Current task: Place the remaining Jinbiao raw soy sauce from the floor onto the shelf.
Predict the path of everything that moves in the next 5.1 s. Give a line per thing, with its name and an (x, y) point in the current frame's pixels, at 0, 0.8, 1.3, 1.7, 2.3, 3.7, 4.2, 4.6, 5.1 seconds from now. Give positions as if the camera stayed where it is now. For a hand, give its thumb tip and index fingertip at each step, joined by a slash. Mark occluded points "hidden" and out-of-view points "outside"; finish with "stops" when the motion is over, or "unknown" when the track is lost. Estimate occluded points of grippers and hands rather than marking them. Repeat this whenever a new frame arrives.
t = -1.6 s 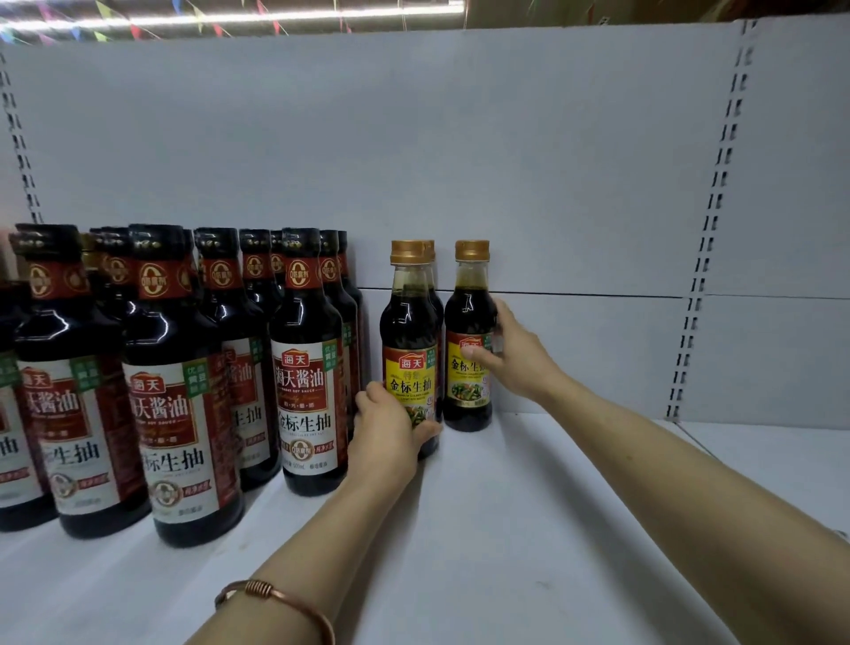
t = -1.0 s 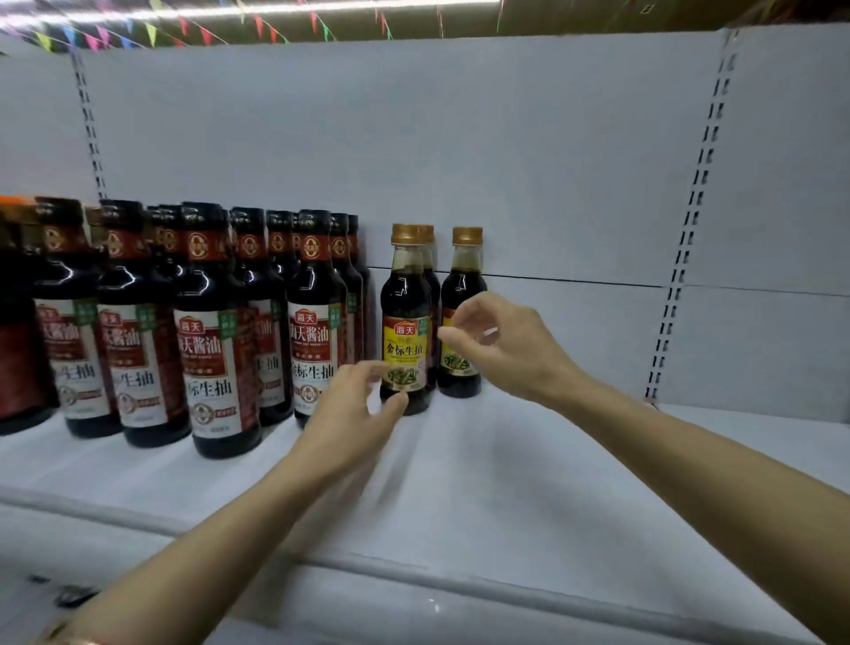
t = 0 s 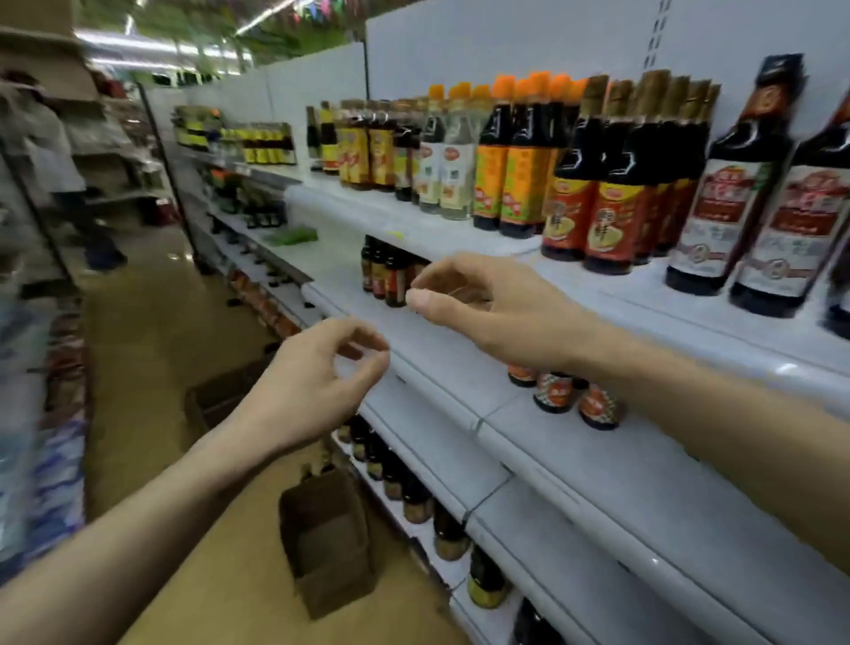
gold-capped soy sauce bottle with yellow label: (307, 473) (307, 473) (307, 473) (307, 473) (307, 473) (293, 452) (279, 371) (263, 299) (250, 225)
gold-capped soy sauce bottle with yellow label: (327, 465) (327, 465) (327, 465) (327, 465) (327, 465) (315, 453) (300, 369) (280, 299) (239, 212)
left hand: (391, 350)/(392, 346) (198, 323)/(201, 317) (218, 332)/(222, 330) (264, 377)/(273, 375) (294, 447)/(308, 437) (295, 460)/(299, 459) (288, 376)/(292, 374) (273, 293)/(286, 300) (253, 212)/(261, 216)
right hand: (408, 290)/(411, 287) (211, 284)/(219, 290) (230, 302)/(243, 308) (276, 344)/(287, 349) (309, 419)/(323, 423) (309, 448)/(320, 445) (295, 361)/(305, 363) (283, 285)/(289, 292) (246, 188)/(249, 192)

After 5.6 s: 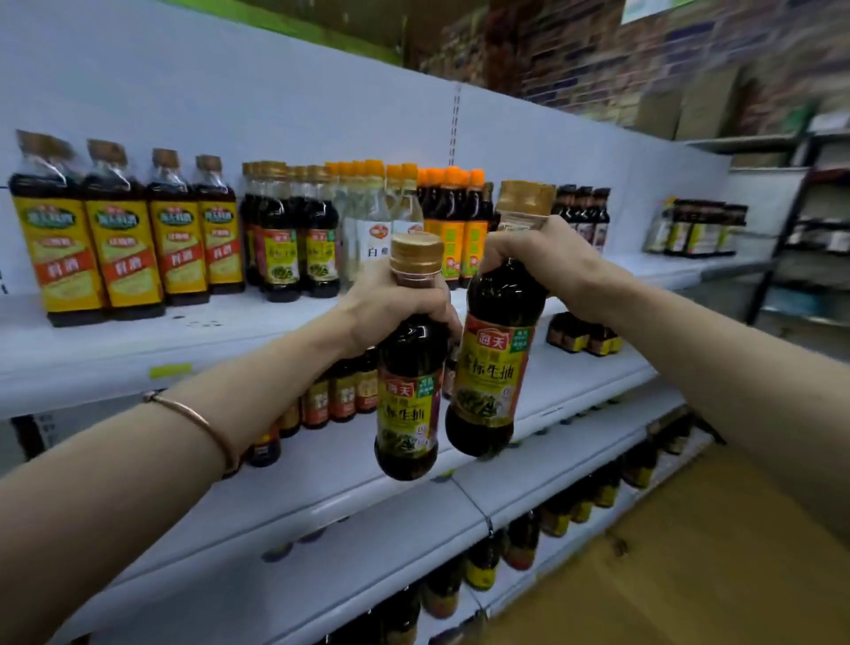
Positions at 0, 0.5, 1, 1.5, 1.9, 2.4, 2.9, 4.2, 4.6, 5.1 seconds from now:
gold-capped soy sauce bottle with yellow label: (410, 366) (598, 327) (731, 296) (704, 268) (694, 237) (671, 228) (625, 234) (612, 235) (602, 235) (598, 235)
gold-capped soy sauce bottle with yellow label: (498, 328) (695, 303) (810, 282) (760, 256) (738, 230) (697, 221) (640, 229) (633, 234) stops
left hand: (449, 315)/(446, 314) (642, 283)/(644, 286) (779, 262)/(773, 264) (738, 237)/(736, 241) (722, 207)/(721, 212) (688, 200)/(688, 204) (636, 205)/(637, 210) (628, 252)/(603, 243) (612, 256)/(597, 241) (608, 254)/(591, 239)
right hand: (478, 260)/(493, 266) (672, 227)/(697, 242) (797, 224)/(811, 238) (750, 214)/(753, 221) (732, 194)/(738, 201) (690, 194)/(695, 198) (636, 203)/(636, 207) (632, 217)/(623, 217) stops

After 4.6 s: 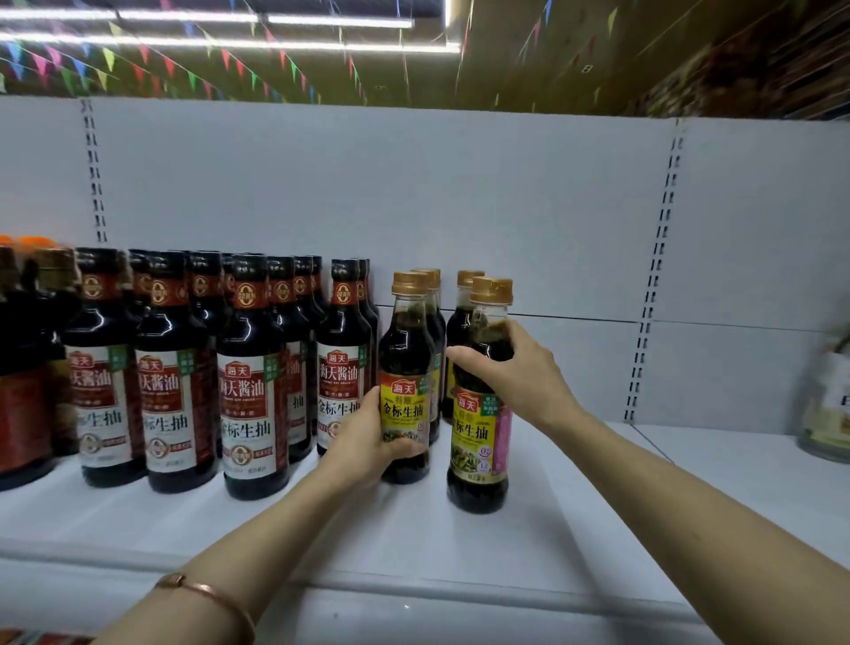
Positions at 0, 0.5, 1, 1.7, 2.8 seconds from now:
gold-capped soy sauce bottle with yellow label: (482, 399) (485, 400) (486, 395) (473, 371) (467, 363)
left hand: (421, 447)/(399, 394) (426, 437)/(397, 385) (426, 436)/(400, 404) (424, 434)/(391, 401) (419, 434)/(387, 410)
right hand: (445, 346)/(470, 331) (452, 347)/(468, 335) (466, 415)/(492, 371) (465, 384)/(485, 355) (460, 377)/(475, 355)

